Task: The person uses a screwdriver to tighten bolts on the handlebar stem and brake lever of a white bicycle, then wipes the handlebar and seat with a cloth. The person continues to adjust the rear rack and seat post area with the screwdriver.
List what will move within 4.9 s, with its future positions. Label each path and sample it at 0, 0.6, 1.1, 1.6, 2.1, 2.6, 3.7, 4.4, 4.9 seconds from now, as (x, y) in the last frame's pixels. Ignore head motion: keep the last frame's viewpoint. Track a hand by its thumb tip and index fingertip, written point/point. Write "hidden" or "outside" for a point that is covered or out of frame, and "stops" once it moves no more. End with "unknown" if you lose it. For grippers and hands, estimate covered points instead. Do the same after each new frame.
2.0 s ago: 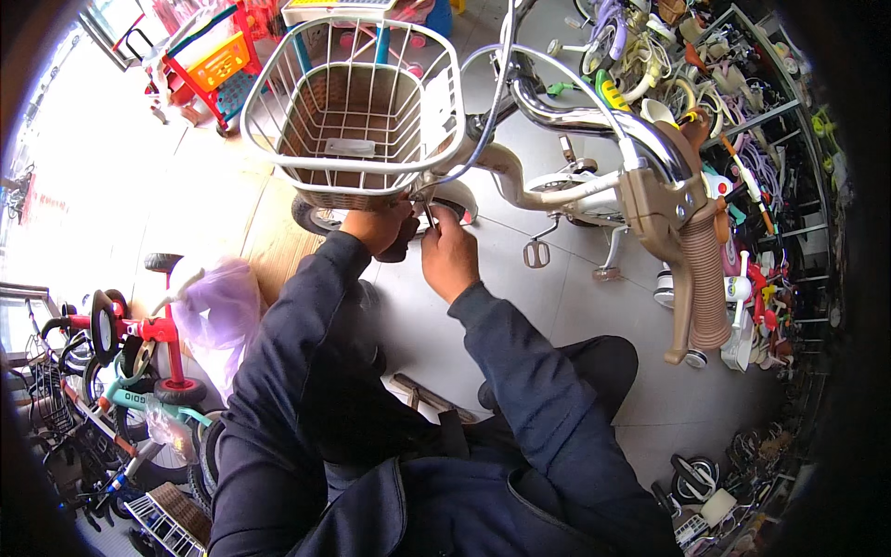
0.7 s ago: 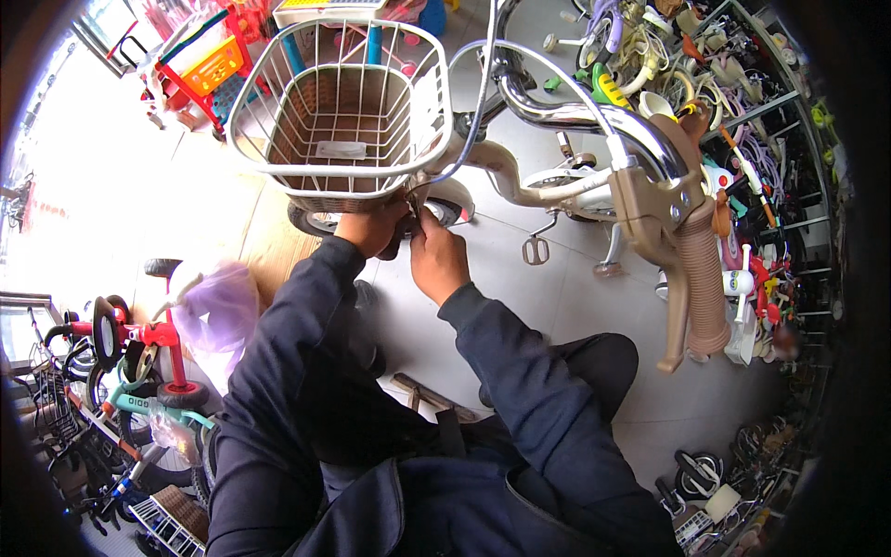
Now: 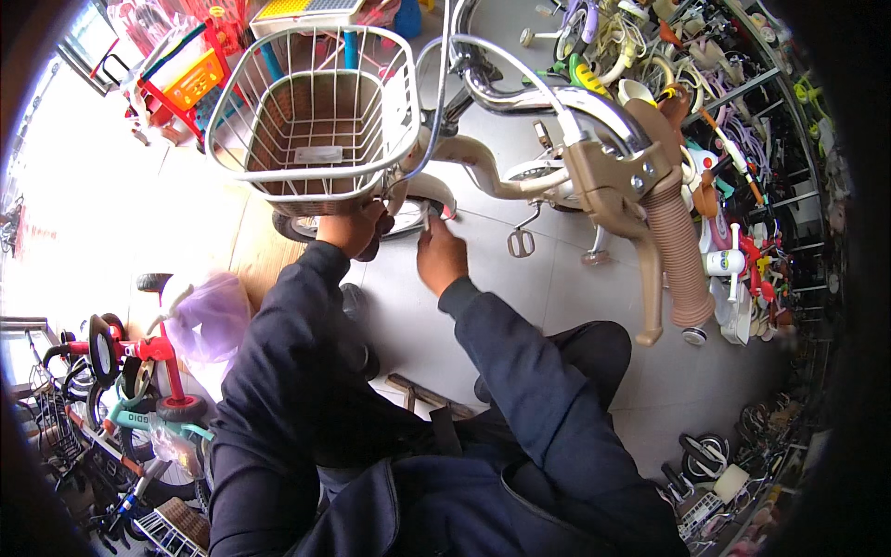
purple cloth: (369, 248) (375, 247) (381, 247) (379, 249) (380, 248) (380, 249) (373, 279) (365, 252) (362, 250)
small metal wrench: (426, 219) (413, 198) (412, 197) (416, 198) (413, 196) (414, 191) (439, 219) (400, 229) (369, 238)
left hand: (381, 206)/(375, 198) (398, 199)/(388, 204) (393, 207)/(373, 170) (389, 207)/(370, 168) (394, 208)/(370, 170) (390, 205)/(368, 170) (389, 234)/(364, 223) (376, 201)/(365, 196) (361, 219)/(355, 212)
right hand: (422, 230)/(425, 222) (410, 216)/(413, 184) (418, 201)/(417, 190) (425, 196)/(418, 180) (413, 213)/(418, 174) (421, 194)/(415, 180) (436, 229)/(435, 226) (451, 273)/(456, 275) (435, 232)/(436, 232)

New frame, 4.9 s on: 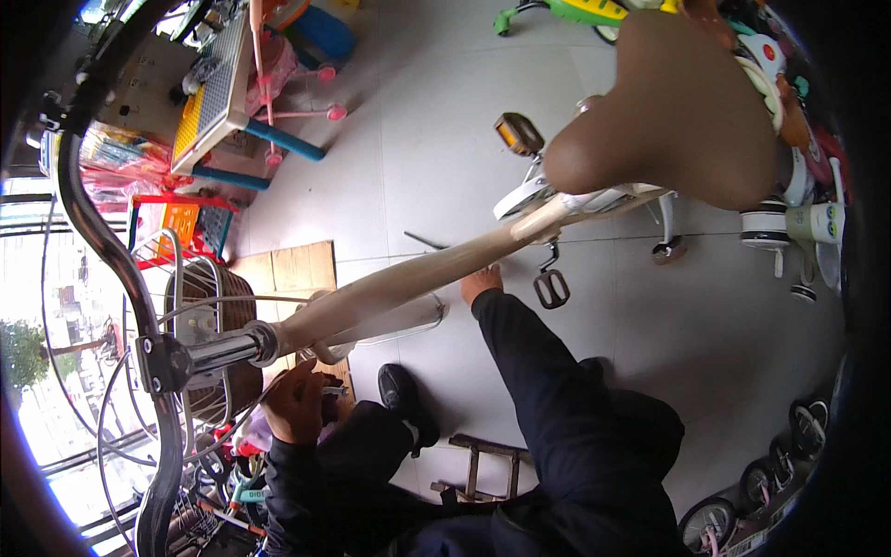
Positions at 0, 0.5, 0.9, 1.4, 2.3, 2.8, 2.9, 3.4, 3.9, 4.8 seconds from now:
white and beige child's bicycle with basket: (411, 278) (401, 284) (374, 283) (374, 283) (374, 283) (374, 283) (374, 283) (345, 301) (344, 307) (305, 377)
red-handled screwdriver: (439, 246) (497, 299) (429, 442) (333, 406) (331, 393) (313, 404) (311, 399) (280, 405) (249, 386) (194, 393)
purple cloth: (327, 407) (339, 388) (402, 401) (394, 387) (494, 318) (501, 315) (510, 307) (419, 278) (388, 333) (378, 333)
small metal wrench: (331, 390) (347, 386) (405, 424) (395, 420) (379, 413) (361, 427) (357, 423) (325, 423) (299, 411) (258, 426)
left hand: (314, 378)/(311, 366) (327, 362)/(328, 355) (387, 396)/(389, 389) (357, 376)/(363, 377) (365, 373)/(360, 366) (349, 386)/(340, 377) (344, 381)/(334, 374) (309, 385)/(313, 389) (268, 367)/(269, 363) (197, 381)/(210, 373)
right hand: (463, 273)/(468, 268) (486, 305)/(486, 301) (445, 387)/(461, 377) (363, 442)/(349, 422) (506, 315)/(494, 299) (503, 304)/(510, 307) (504, 295)/(503, 298) (386, 308)/(392, 292) (371, 366)/(366, 348) (380, 362)/(379, 361)

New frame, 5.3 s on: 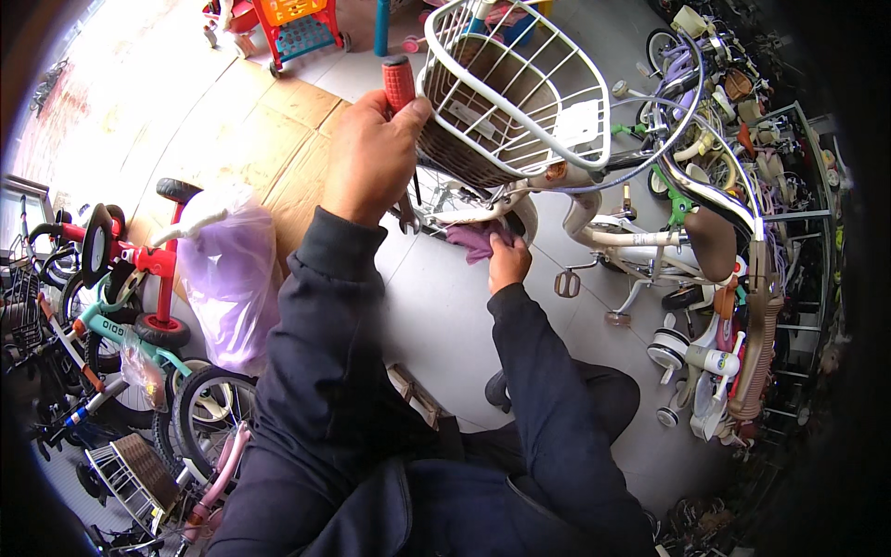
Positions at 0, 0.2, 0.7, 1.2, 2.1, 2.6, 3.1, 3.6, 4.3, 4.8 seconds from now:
white and beige child's bicycle with basket: (585, 202) (584, 203) (591, 201) (612, 190) (585, 191) stops
red-handled screwdriver: (404, 109) (402, 108) (402, 108) (401, 110) (507, 292) (590, 261) (581, 252) (602, 252) (571, 255) (582, 243)
purple cloth: (476, 240) (496, 248) (492, 231) (560, 211) (502, 120) stops
small metal wrench: (405, 210) (402, 221) (400, 219) (403, 216) (466, 332) (429, 257) (469, 193) (437, 240) (466, 190) (477, 187)
left hand: (424, 99)/(416, 110) (425, 108)/(414, 120) (425, 103)/(412, 117) (423, 110)/(407, 120) (525, 295)/(513, 294) (466, 206)/(466, 199) (465, 192)/(458, 193) (464, 180)/(468, 175) (464, 188)/(462, 184) (476, 198)/(474, 182)
right hand: (494, 236)/(504, 235) (523, 251)/(527, 255) (519, 220)/(518, 206) (599, 230)/(635, 210) (539, 278)/(544, 248) (612, 270)/(607, 263) (602, 261)/(594, 251) (625, 265)/(624, 253) (595, 266)/(592, 255) (599, 260)/(602, 247)

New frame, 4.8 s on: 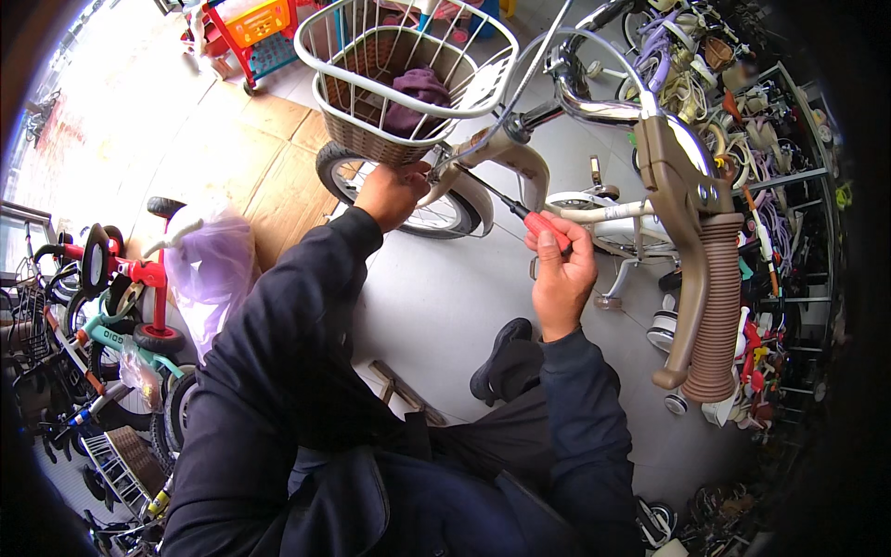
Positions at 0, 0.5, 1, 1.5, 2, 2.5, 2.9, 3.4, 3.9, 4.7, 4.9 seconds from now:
red-handled screwdriver: (526, 214) (498, 213) (498, 204) (501, 198) (498, 203) (495, 203) (492, 210) (488, 199) (506, 211) (449, 231) (438, 224)
small metal wrench: (423, 174) (432, 178) (431, 174) (431, 173) (419, 178) (406, 174) (413, 176) (418, 180) (412, 178) (448, 291) (451, 285)
left hand: (423, 184)/(421, 171) (450, 179)/(438, 156) (442, 188)/(439, 157) (439, 193)/(437, 168) (409, 185)/(412, 178) (392, 173)/(387, 177) (397, 186)/(399, 184) (412, 189)/(410, 192) (399, 182)/(393, 188) (462, 214)/(466, 226) (447, 207)/(453, 220)
right hand: (547, 231)/(551, 218) (505, 232)/(518, 215) (501, 221)/(517, 211) (504, 205)/(522, 193) (501, 211)/(518, 198) (495, 218)/(511, 199) (489, 223)/(504, 203) (505, 219)/(510, 206) (530, 218)/(532, 209) (450, 268)/(460, 284) (443, 282)/(444, 296)

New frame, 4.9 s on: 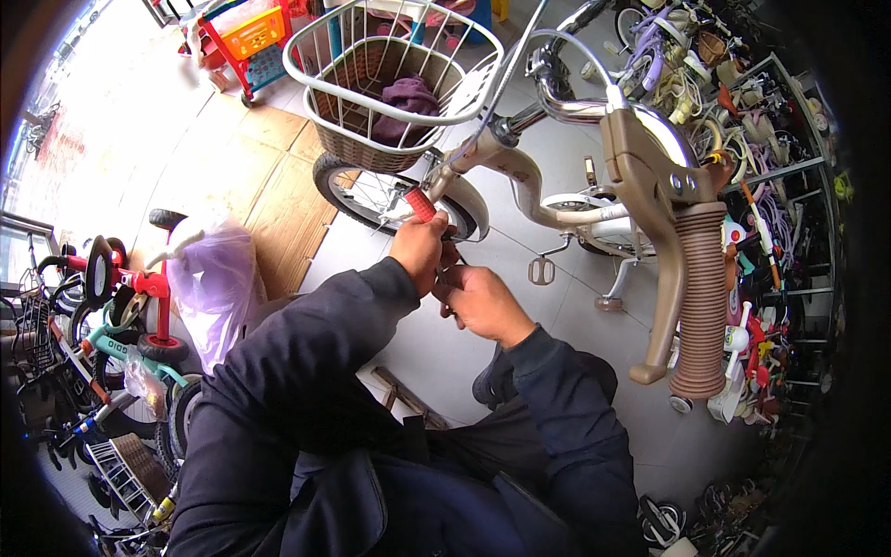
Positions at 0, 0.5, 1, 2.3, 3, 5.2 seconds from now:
red-handled screwdriver: (433, 230) (425, 218) (424, 194) (441, 196) (455, 194) (430, 194)
small metal wrench: (447, 290) (466, 203) (459, 197) (465, 201) (466, 209) (452, 209)
left hand: (442, 213)/(448, 226) (446, 233)/(426, 229) (433, 193)/(424, 183) (432, 201)/(432, 179) (442, 212)/(441, 191) (435, 197)/(424, 186)
right hand: (439, 288)/(441, 301) (464, 215)/(474, 222) (455, 212)/(458, 210) (470, 217)/(461, 218) (457, 221)/(462, 196) (437, 226)/(457, 197)

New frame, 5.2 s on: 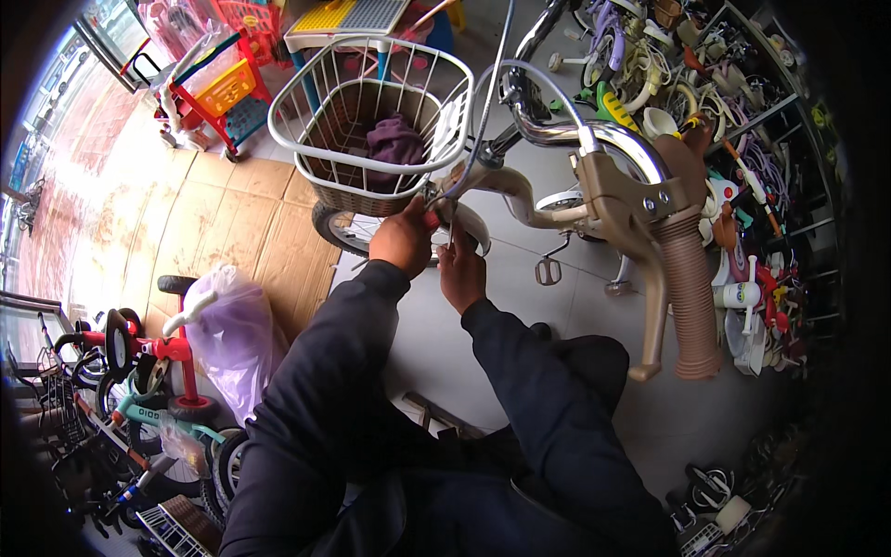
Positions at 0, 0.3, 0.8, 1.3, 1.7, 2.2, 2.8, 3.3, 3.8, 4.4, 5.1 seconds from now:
red-handled screwdriver: (427, 221) (428, 221) (429, 221) (428, 221) (431, 221) (430, 221) (429, 222) (430, 222) (431, 225) (431, 223) (439, 271)
small metal wrench: (451, 231) (458, 221) (451, 232) (458, 221) (451, 233) (458, 220) (459, 219) (460, 220) (462, 226) (466, 218) (474, 284)
left hand: (433, 224)/(420, 215) (429, 223)/(425, 207) (428, 226)/(424, 208) (435, 223)/(422, 210) (433, 224)/(423, 212) (430, 223)/(427, 207) (427, 222)/(425, 210) (428, 224)/(424, 210) (426, 229)/(422, 214) (426, 228)/(421, 206) (468, 242)/(458, 254)
right hand: (440, 250)/(454, 219) (461, 236)/(456, 242) (441, 250)/(453, 218) (461, 235)/(455, 238) (443, 249)/(452, 217) (458, 234)/(454, 239) (456, 233)/(453, 233) (459, 234)/(453, 220) (463, 236)/(461, 220) (469, 230)/(460, 216) (469, 276)/(465, 272)

